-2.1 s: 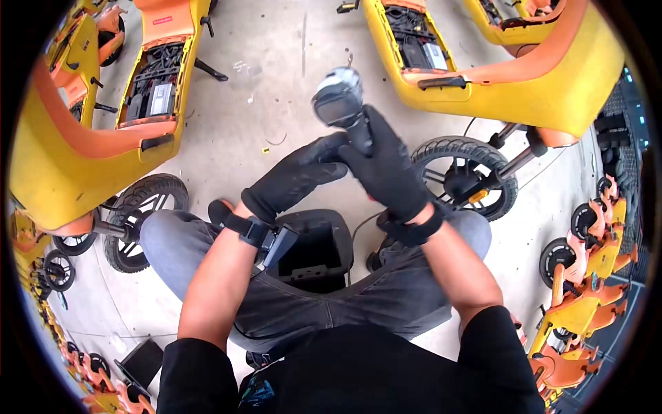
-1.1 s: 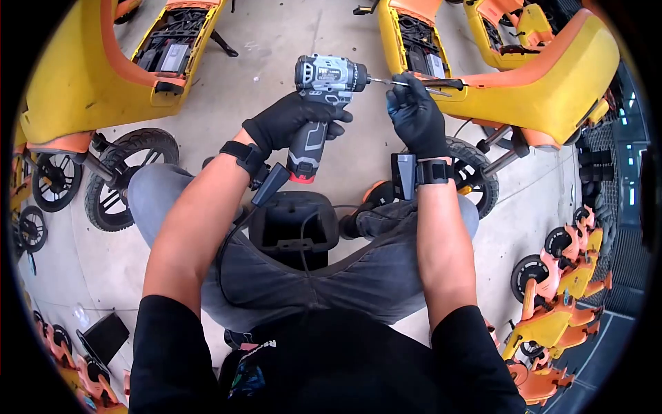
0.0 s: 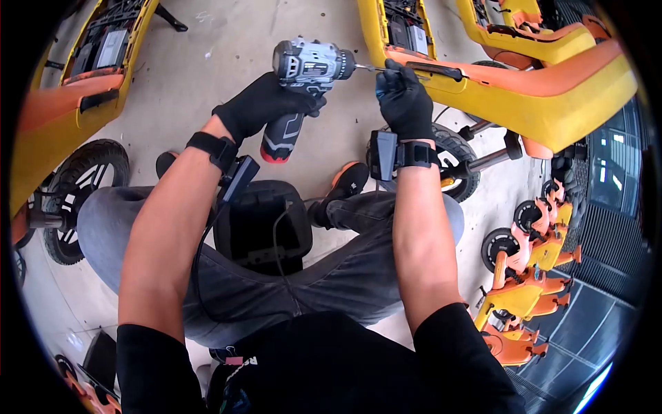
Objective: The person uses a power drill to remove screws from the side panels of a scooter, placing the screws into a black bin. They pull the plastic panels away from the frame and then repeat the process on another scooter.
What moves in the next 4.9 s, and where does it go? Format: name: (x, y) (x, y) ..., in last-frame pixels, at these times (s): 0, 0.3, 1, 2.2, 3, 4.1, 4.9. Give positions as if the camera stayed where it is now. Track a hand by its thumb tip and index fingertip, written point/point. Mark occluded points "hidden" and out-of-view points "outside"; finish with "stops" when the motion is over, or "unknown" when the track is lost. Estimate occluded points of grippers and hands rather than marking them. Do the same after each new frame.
grey cordless power drill: (304, 83) (309, 60) (319, 70) (328, 87) (319, 89) (344, 111) (519, 208)
left hand: (311, 98)/(320, 86) (311, 84)/(316, 72) (314, 89)/(313, 73) (341, 103)/(346, 90) (336, 110)/(336, 98) (358, 138)/(366, 117) (438, 143)/(436, 118)
right hand: (387, 73)/(379, 68) (381, 70)/(381, 58) (386, 73)/(394, 63) (404, 87)/(401, 78) (465, 103)/(450, 102) (399, 140)/(384, 127) (497, 215)/(497, 202)

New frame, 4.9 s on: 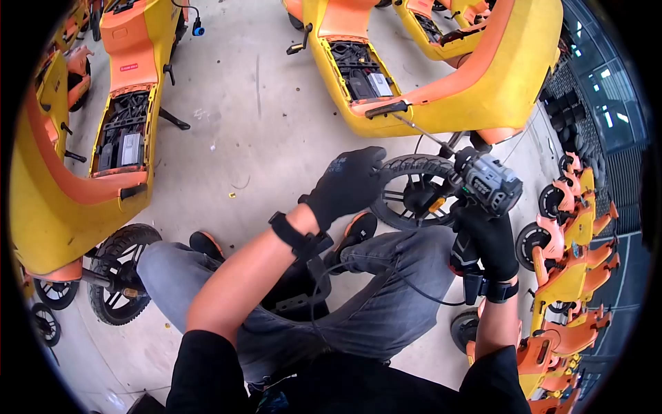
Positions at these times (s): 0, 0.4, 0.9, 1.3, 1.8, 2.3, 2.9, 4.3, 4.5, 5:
grey cordless power drill: (483, 195) (470, 181) (451, 174) (473, 159) (467, 169) (453, 168) (480, 148) (478, 156) (478, 157) (483, 174)
left hand: (386, 171)/(383, 152) (385, 155)/(378, 135) (385, 137)/(380, 125) (379, 124)/(379, 117) (382, 124)/(379, 118) (384, 124)/(382, 116) (382, 123)/(380, 115) (387, 119)/(386, 117) (386, 117)/(385, 118) (348, 128)/(354, 141)
right hand: (461, 211)/(461, 199) (453, 194)/(455, 175) (443, 187)/(445, 169) (462, 173)/(460, 166) (455, 184)/(457, 167) (449, 183)/(447, 165) (470, 163)/(466, 152) (467, 171)/(462, 163) (467, 174)/(462, 164) (466, 195)/(464, 182)

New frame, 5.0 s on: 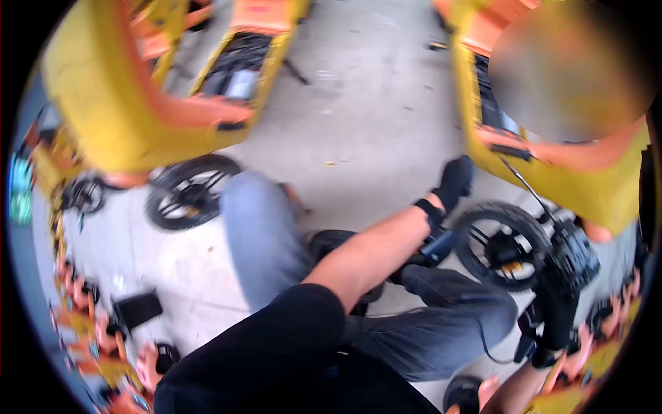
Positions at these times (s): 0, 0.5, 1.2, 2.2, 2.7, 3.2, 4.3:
grey cordless power drill: (566, 267) (524, 194) (344, 203) (317, 182) (314, 183) (319, 201) (318, 193)
left hand: (468, 153)/(469, 169) (369, 145)/(375, 146) (263, 153)/(272, 156) (263, 140)/(273, 138) (262, 139)/(269, 140) (271, 154)/(271, 145) (269, 152)/(274, 141)
right hand: (541, 280)/(547, 266) (505, 202)/(494, 183) (333, 208)/(323, 202) (308, 194)/(304, 189) (306, 193)/(303, 188) (308, 201)/(312, 205) (309, 191)/(302, 191)

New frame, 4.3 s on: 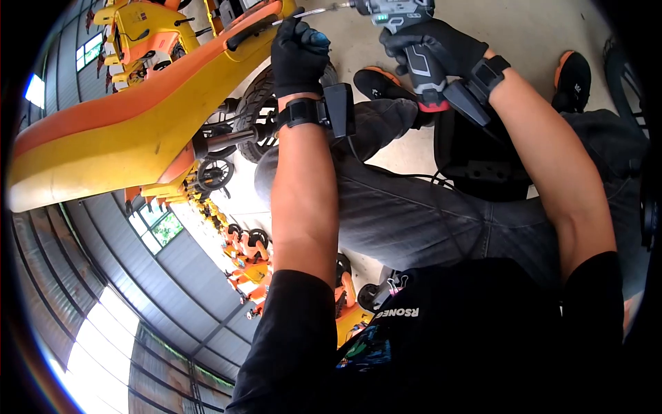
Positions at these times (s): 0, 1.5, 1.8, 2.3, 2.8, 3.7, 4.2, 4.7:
grey cordless power drill: (409, 36) (288, 28) (288, 27) (256, 45) (203, 48) outside hidden hidden
left hand: (310, 23)/(308, 9) (259, 38)/(260, 31) (258, 35)/(256, 32) (265, 30)/(259, 23) (264, 31)/(259, 26) (260, 31)/(255, 26) (270, 24)/(265, 14) (169, 256)/(158, 236)
right hand: (393, 39)/(387, 43) (313, 64)/(304, 40) (312, 54)/(299, 31) (260, 36)/(229, 34) (189, 34)/(167, 44) outside unknown

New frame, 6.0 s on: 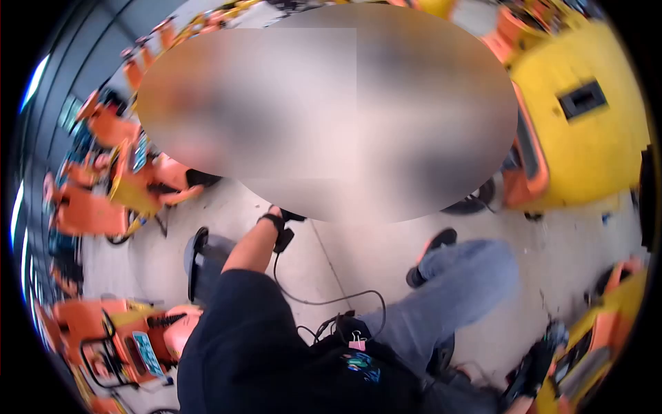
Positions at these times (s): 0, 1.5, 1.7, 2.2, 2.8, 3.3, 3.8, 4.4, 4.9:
grey cordless power drill: (548, 344) (553, 347) (533, 334) (517, 325) (512, 333) (433, 178) (419, 102) (443, 115) (436, 100)
black plastic bin with wide rim: hidden (439, 337) (436, 337) (441, 330) (388, 285) (279, 137) (302, 105) (360, 119) (348, 128)
left hand: (311, 197)/(312, 201) (460, 370)/(462, 358) (466, 360)/(464, 349) (481, 349)/(467, 343) (398, 303)/(395, 304) (260, 131)/(261, 117) (295, 78)/(299, 78) (346, 92)/(352, 87) (237, 114)/(224, 129)
right hand: (538, 341)/(537, 340) (545, 343)/(545, 339) (519, 337)/(522, 333) (513, 337)/(518, 338) (505, 351)/(512, 356) (420, 196)/(433, 198) (401, 107)/(407, 109) (423, 118)/(428, 120) (422, 107)/(429, 106)

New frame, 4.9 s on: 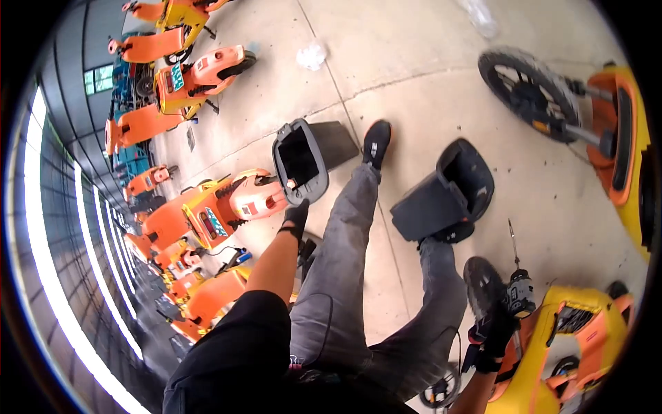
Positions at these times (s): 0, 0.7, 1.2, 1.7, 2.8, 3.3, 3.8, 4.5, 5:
grey cordless power drill: (514, 300) (482, 119) (414, 36) (429, 75) (492, 303) (529, 283) (558, 262) (566, 288) (578, 270)
black plastic bin with wide rim: (447, 197) (447, 197) (447, 197) (447, 197) (462, 194) (457, 192) (459, 200) (467, 212) (467, 212)
black plastic bin with grey rim: (310, 157) (274, 115) (223, 14) (247, 7) (468, 82) hidden hidden hidden hidden
left hand: (310, 197)/(298, 204) (267, 141)/(269, 140) (233, 34)/(229, 36) (235, 25)/(245, 29) (448, 215)/(471, 206) (449, 205)/(453, 206) (439, 217)/(438, 219) (510, 234)/(517, 230) (565, 272)/(575, 273)
right hand: (496, 302)/(505, 299) (461, 137)/(467, 131) (398, 55)/(403, 53) (417, 84)/(420, 79) (488, 288)/(489, 286) (527, 273)/(528, 270) (570, 266)/(569, 260) (567, 272)/(568, 269) (570, 263)/(577, 272)

